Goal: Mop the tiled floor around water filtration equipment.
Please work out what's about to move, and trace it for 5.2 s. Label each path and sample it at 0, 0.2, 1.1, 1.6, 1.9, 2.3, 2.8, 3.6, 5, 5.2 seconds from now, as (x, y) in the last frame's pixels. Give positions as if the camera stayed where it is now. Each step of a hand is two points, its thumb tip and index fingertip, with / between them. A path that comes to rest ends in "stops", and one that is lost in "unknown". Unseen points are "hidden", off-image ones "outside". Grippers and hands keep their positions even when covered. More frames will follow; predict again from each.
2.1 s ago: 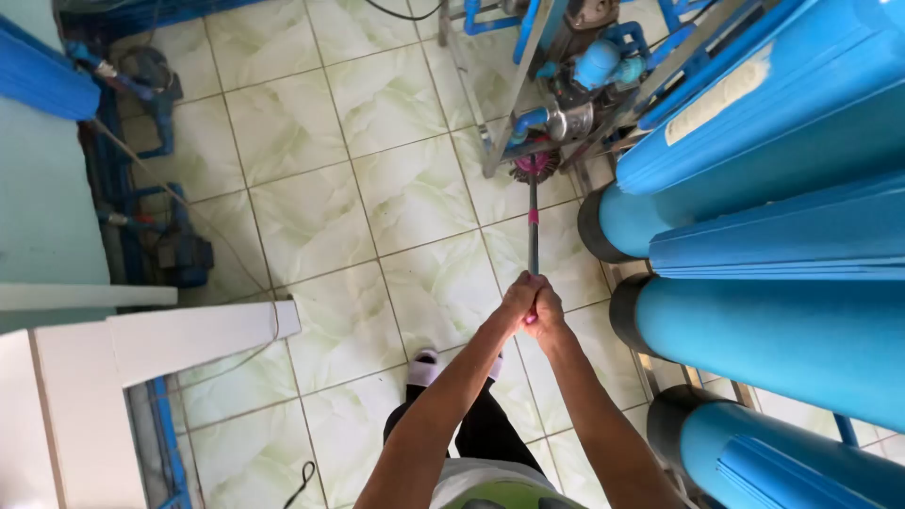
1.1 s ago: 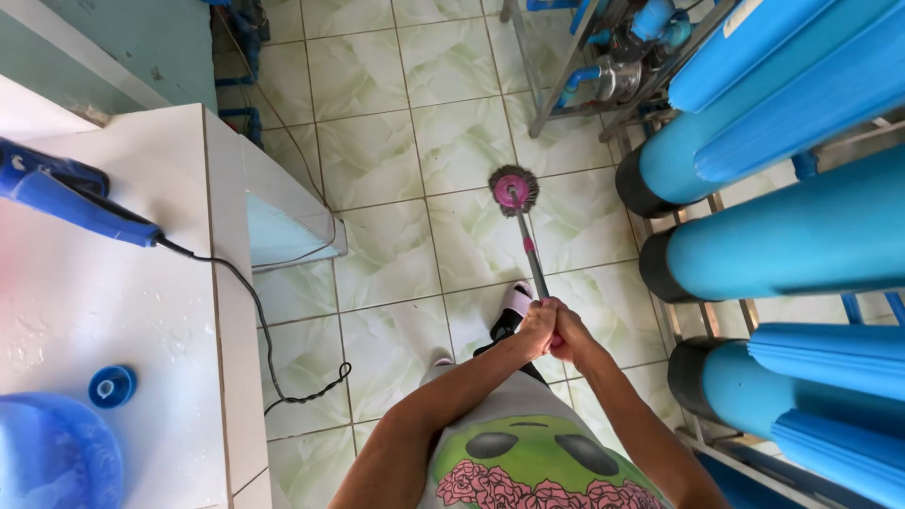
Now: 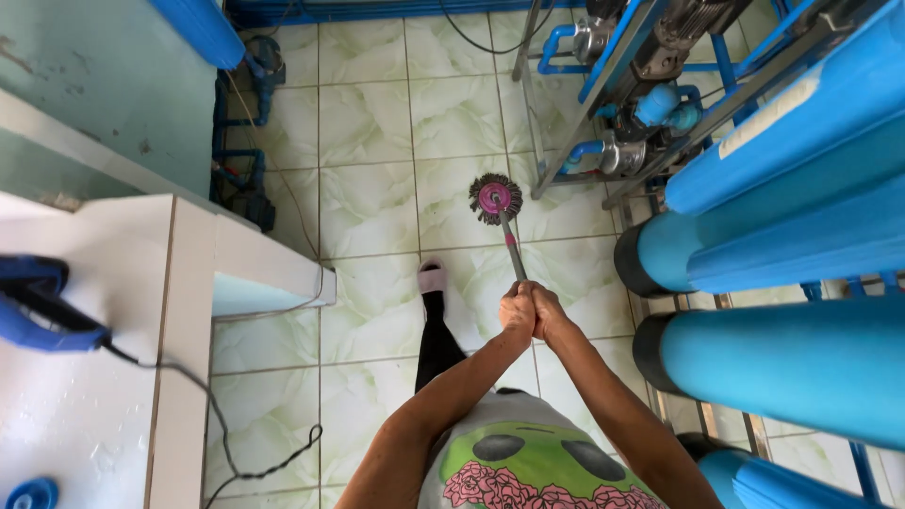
pink and grey spin mop: (511, 240) (519, 219) (491, 88) (475, 25) (447, 32) (425, 27) outside (420, 6) outside (549, 15)
left hand: (526, 281)/(529, 282) (537, 258)/(539, 261) (505, 132)/(505, 138) (476, 68)/(476, 78) (440, 79)/(448, 96) (426, 61)/(434, 68) (417, 36)/(423, 52) (434, 69)/(427, 82) (536, 46)/(535, 45) (543, 72)/(541, 72)
right hand: (525, 282)/(519, 287) (535, 263)/(528, 270) (505, 143)/(501, 148) (474, 80)/(473, 74) (434, 88)/(433, 94) (428, 93)/(423, 99) (416, 61)/(411, 64) (428, 62)/(426, 63) outside (524, 35)/(530, 34)

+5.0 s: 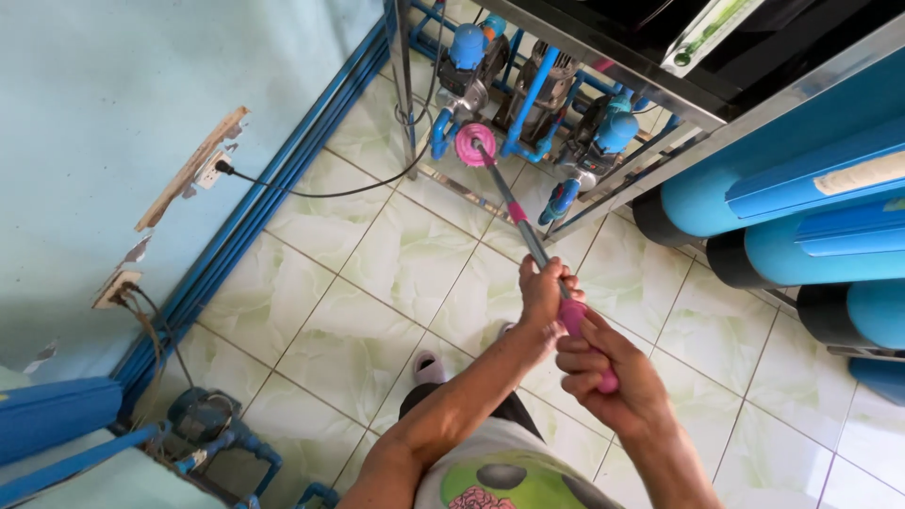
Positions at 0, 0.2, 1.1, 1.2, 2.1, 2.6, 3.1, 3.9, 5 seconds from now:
pink and grey spin mop: (516, 212) (508, 198) (482, 150) (481, 141) (469, 150) (464, 161) (467, 165) (470, 164) (463, 188)
left hand: (562, 262)/(544, 250) (538, 229)/(531, 228) (490, 192)/(495, 199) (485, 180)/(489, 187) (478, 204)/(485, 214) (480, 217)/(485, 224) (482, 224)/(489, 228) (464, 216)/(467, 221) (438, 243)/(440, 242)
right hand: (588, 324)/(579, 311) (547, 270)/(547, 260) (490, 192)/(480, 200) (488, 186)/(477, 192) (486, 206)/(471, 217) (488, 222)/(475, 228) (485, 233)/(486, 226) (461, 222)/(465, 217) (443, 243)/(435, 246)

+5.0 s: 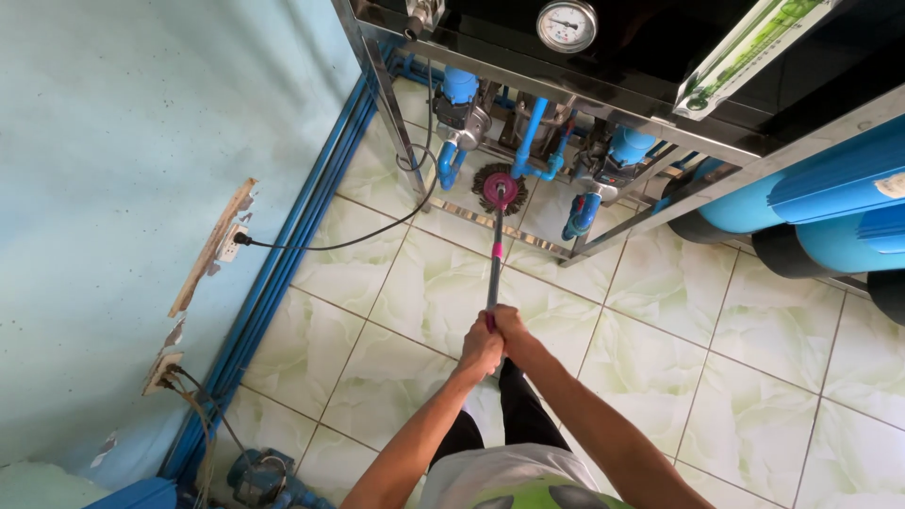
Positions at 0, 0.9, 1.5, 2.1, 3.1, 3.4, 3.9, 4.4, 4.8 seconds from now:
pink and grey spin mop: (498, 250) (525, 254) (533, 255) (536, 256) (519, 263) (514, 251) (518, 291) (508, 282) (511, 245)
left hand: (495, 323)/(495, 319) (515, 339)/(519, 320) (513, 334)/(517, 307) (519, 341)/(521, 309) (494, 349)/(490, 339) (491, 341)/(488, 329) (499, 394)/(493, 379) (496, 389)/(491, 374) (517, 350)/(509, 335)
right hand: (494, 307)/(486, 312) (515, 304)/(510, 308) (518, 301)/(509, 300) (516, 312)/(525, 300) (494, 345)/(490, 342) (493, 337)/(492, 332) (500, 383)/(500, 378) (496, 373)/(503, 363) (514, 336)/(517, 328)

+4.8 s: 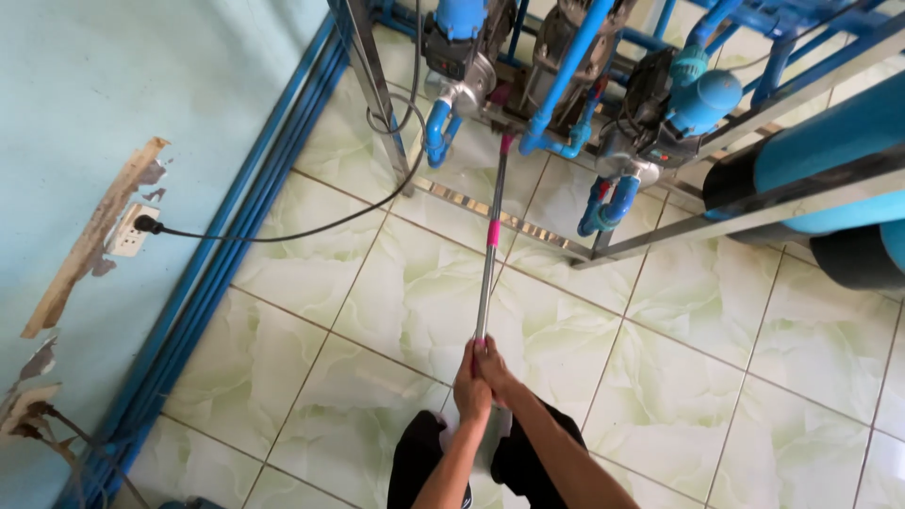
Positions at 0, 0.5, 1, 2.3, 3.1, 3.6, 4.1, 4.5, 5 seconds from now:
pink and grey spin mop: (493, 232) (497, 227) (520, 313) (557, 250) (501, 197) (476, 208) (493, 289) (501, 302) (526, 292)
left hand: (478, 361)/(471, 341) (506, 346)/(488, 326) (511, 451)/(499, 413) (514, 375)/(511, 347) (505, 304)/(494, 296) (492, 328)/(493, 311) (505, 395)/(510, 426) (487, 424)/(499, 414) (489, 402)/(500, 385)
right hand: (477, 342)/(482, 333) (494, 333)/(493, 329) (506, 421)/(503, 426) (510, 347)/(512, 354) (488, 299)/(501, 300) (477, 306)/(484, 325) (489, 385)/(488, 395) (473, 390)/(472, 399) (484, 368)/(507, 350)

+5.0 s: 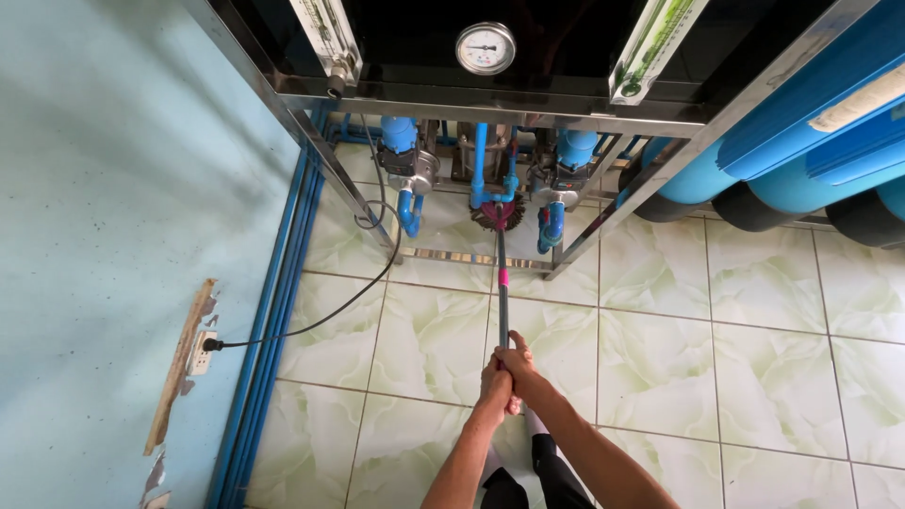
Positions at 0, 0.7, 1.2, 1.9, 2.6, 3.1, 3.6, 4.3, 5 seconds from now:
pink and grey spin mop: (503, 279) (521, 265) (498, 256) (481, 266) (497, 277) (469, 384) (454, 454) (481, 352) (600, 373)
left hand: (505, 369)/(511, 354) (524, 356)/(529, 347) (495, 344)/(500, 332) (511, 347)/(516, 350) (528, 384)/(508, 360) outside outside (548, 451)/(532, 432) (660, 433)/(640, 427)
right hand: (498, 349)/(512, 330) (510, 337)/(513, 332) (482, 330)/(492, 328) (493, 336)/(497, 330) (494, 328)/(502, 332) (465, 456)/(471, 463) outside (526, 426)/(534, 444) (683, 461)/(685, 473)

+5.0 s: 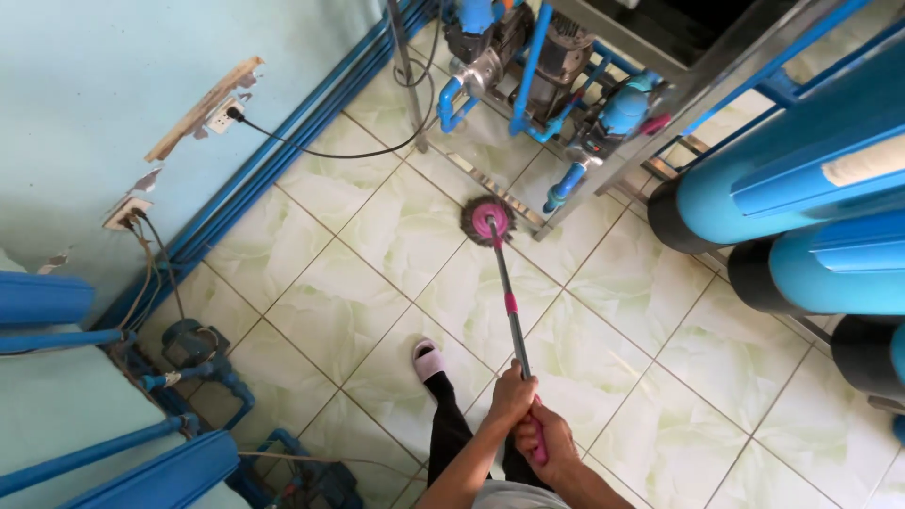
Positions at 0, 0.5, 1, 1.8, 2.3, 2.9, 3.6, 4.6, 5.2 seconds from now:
pink and grey spin mop: (511, 304) (522, 305) (550, 255) (590, 182) (519, 119) (546, 139) (507, 123) (515, 108) (522, 121)
left hand: (531, 376)/(519, 366) (546, 367)/(545, 368) (601, 340)/(594, 337) (608, 242)/(612, 246) (539, 178)/(540, 172) (557, 196)/(549, 191) (548, 169)/(548, 163) (552, 162)/(541, 164) (558, 167)/(557, 175)
right hand: (533, 399)/(529, 407) (539, 403)/(544, 403) (605, 382)/(607, 375) (612, 240)/(614, 256) (547, 166)/(555, 176) (557, 209)/(565, 210) (547, 174)/(549, 183) (553, 164)/(543, 163) (560, 179)/(550, 175)

